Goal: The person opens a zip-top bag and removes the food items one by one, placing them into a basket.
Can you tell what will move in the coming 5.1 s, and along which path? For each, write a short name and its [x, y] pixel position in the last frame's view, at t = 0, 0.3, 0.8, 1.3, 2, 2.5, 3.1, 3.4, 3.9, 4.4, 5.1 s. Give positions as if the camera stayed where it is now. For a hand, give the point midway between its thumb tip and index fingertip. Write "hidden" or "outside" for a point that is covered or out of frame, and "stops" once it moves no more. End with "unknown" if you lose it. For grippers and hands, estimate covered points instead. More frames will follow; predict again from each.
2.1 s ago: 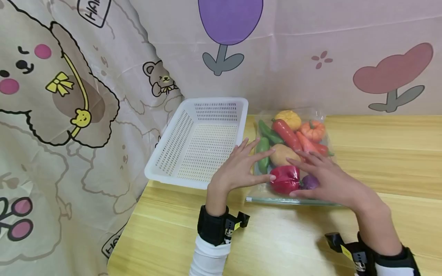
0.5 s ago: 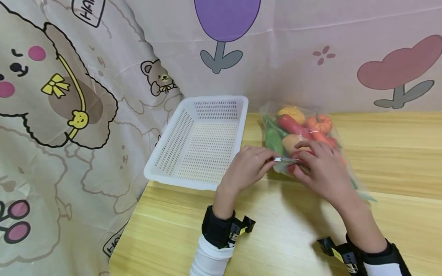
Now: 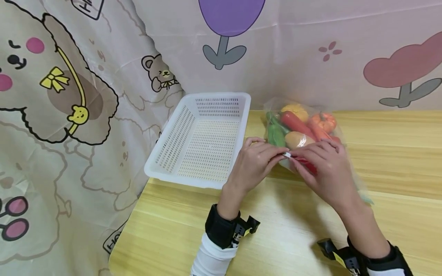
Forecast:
clear zip-top bag: [305, 142] [305, 142] [308, 142] [309, 141] [307, 138] [307, 136] [309, 135] stops
purple onion: hidden hidden hidden hidden hidden [339, 162] [347, 158] [351, 157] [343, 144] [339, 138] [331, 142]
red bell pepper: [306, 165] [306, 164] [309, 164] [313, 164] [311, 157] [313, 151] [318, 144] [316, 141] [309, 135] [301, 134] [297, 145]
potato: [298, 140] [298, 140] [299, 141] [300, 141] [300, 137] [299, 134] [296, 132] [293, 131] hidden hidden hidden
long red chili pepper: [297, 125] [297, 125] [298, 125] [298, 124] [296, 122] [294, 120] [292, 118] [291, 117] [286, 118] [283, 117] [282, 120]
left hand: [291, 155] [294, 153] [293, 154] [294, 154] [286, 150] [282, 148] [275, 145] [270, 143] [261, 140] [251, 137] [251, 139]
right hand: [296, 159] [296, 159] [300, 159] [304, 159] [315, 158] [324, 157] [337, 155] [343, 154] [367, 151] [393, 146] [399, 144]

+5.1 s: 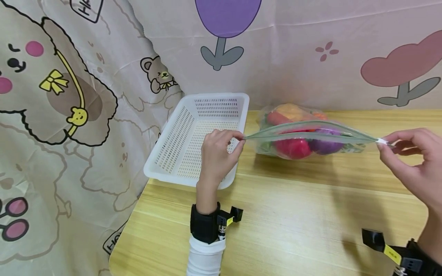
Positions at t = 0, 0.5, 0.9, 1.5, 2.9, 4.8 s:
clear zip-top bag: [308, 133] [303, 142] [302, 144] [298, 152] [295, 152] [324, 147]
purple onion: [327, 141] [319, 157] [317, 161] [313, 173] [308, 178] hidden
red bell pepper: [294, 145] [291, 166] [288, 167] [286, 173] [282, 163] [282, 163]
potato: hidden [291, 146] [293, 148] [290, 152] [301, 157] [301, 157]
orange carrot with green top: hidden [320, 136] [319, 138] [317, 143] [317, 169] [317, 169]
long red chili pepper: [279, 120] [284, 127] [285, 127] [284, 126] [319, 129] [319, 129]
left hand: [248, 139] [293, 164] [281, 158] [286, 149] [293, 161] [310, 182]
right hand: [394, 143] [365, 158] [362, 170] [323, 176] [313, 156] [313, 154]

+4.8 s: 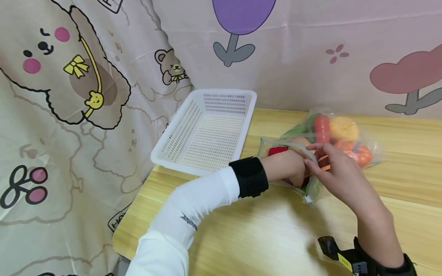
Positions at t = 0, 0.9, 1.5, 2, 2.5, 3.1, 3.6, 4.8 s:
purple onion: hidden hidden [238, 144] [219, 158] [219, 164] stops
red bell pepper: [278, 153] [278, 153] [278, 153] [278, 153] [278, 153] [283, 166] [288, 169] [285, 179]
left hand: [308, 183] [309, 180] [245, 160] [221, 166] [232, 158] [285, 172] [304, 168] [296, 183]
right hand: [312, 156] [320, 154] [322, 155] [322, 157] [321, 156] [318, 157] stops

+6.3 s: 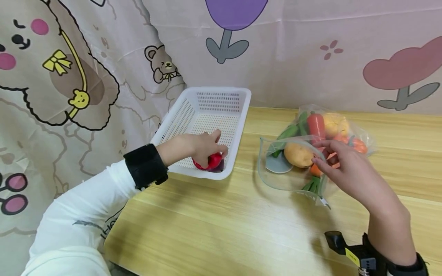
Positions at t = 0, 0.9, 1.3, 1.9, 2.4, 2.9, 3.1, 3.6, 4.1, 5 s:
red bell pepper: [208, 159] [194, 145] stops
potato: [299, 155] [299, 155] [299, 152] [299, 165] [292, 172] [284, 180] [279, 185] hidden hidden [232, 121]
left hand: [217, 162] [267, 157] [314, 177] [315, 165] [304, 177] [297, 192] [280, 193] [226, 164] [235, 142] [315, 182]

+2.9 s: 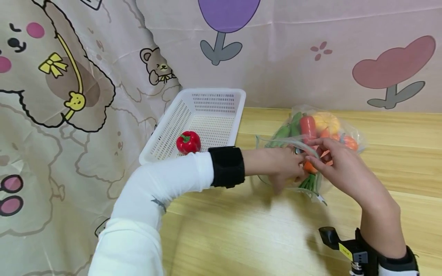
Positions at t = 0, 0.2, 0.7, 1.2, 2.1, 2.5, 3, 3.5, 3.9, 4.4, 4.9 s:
potato: [277, 178] [272, 182] hidden hidden [226, 121] stops
orange carrot with green top: [310, 166] [310, 166] [310, 166] [310, 166] hidden hidden [307, 170] [309, 167] [306, 161] [285, 175] [220, 144]
left hand: [291, 189] [273, 190] [221, 163] [230, 142] [309, 180] [304, 182] [309, 173] [314, 175] [310, 172] [293, 172] [231, 151]

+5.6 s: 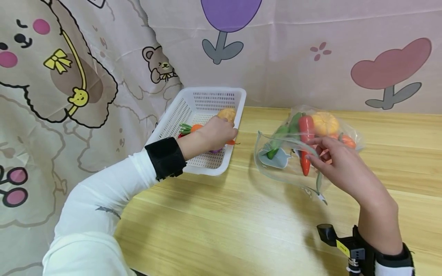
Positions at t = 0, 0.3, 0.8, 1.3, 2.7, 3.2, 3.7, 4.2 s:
orange carrot with green top: [204, 132] [202, 132] [196, 140] [198, 140] [207, 140] stops
long red chili pepper: [307, 141] [307, 141] [307, 141] [307, 141] [308, 140] [309, 146] [309, 154] [305, 155]
left hand: [230, 137] [240, 139] [222, 147] [218, 161] [268, 147] unknown

